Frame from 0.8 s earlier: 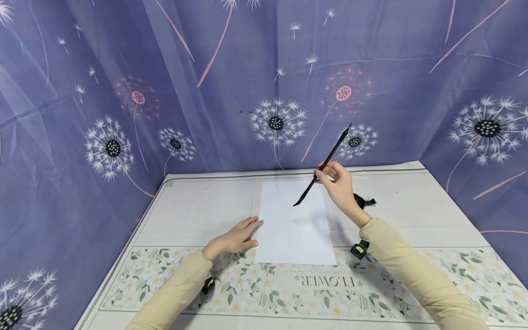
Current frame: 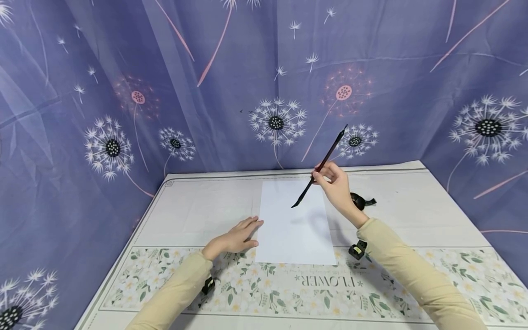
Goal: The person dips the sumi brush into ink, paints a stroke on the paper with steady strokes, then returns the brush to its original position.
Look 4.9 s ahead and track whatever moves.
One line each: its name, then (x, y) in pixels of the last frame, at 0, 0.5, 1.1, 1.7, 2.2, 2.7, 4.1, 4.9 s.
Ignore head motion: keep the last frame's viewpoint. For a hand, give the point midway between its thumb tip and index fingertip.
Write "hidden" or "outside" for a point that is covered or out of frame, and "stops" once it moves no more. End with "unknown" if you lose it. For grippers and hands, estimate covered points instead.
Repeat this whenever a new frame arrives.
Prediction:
dark-handled sumi brush: (320, 168) (319, 168) (317, 168) (316, 169) (312, 169) (309, 171) (297, 175) (291, 182)
right hand: (317, 171) (316, 171) (315, 172) (313, 172) (309, 172) (306, 175) (294, 181) (288, 188)

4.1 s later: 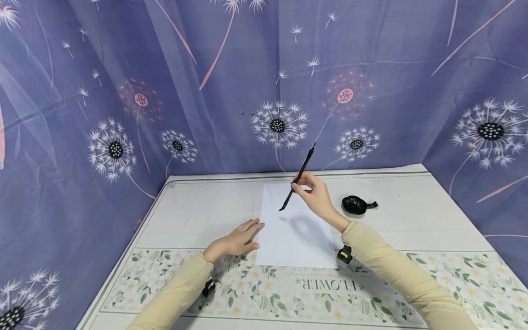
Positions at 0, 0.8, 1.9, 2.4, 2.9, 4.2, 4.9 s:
dark-handled sumi brush: (298, 178) (292, 185) (295, 186) (306, 183) (311, 182) (332, 171) (351, 180)
right hand: (295, 184) (289, 190) (294, 191) (304, 188) (311, 186) (328, 177) (349, 184)

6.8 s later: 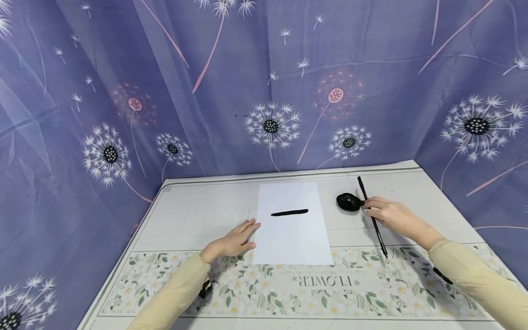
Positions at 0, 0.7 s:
dark-handled sumi brush: (372, 216) (376, 227)

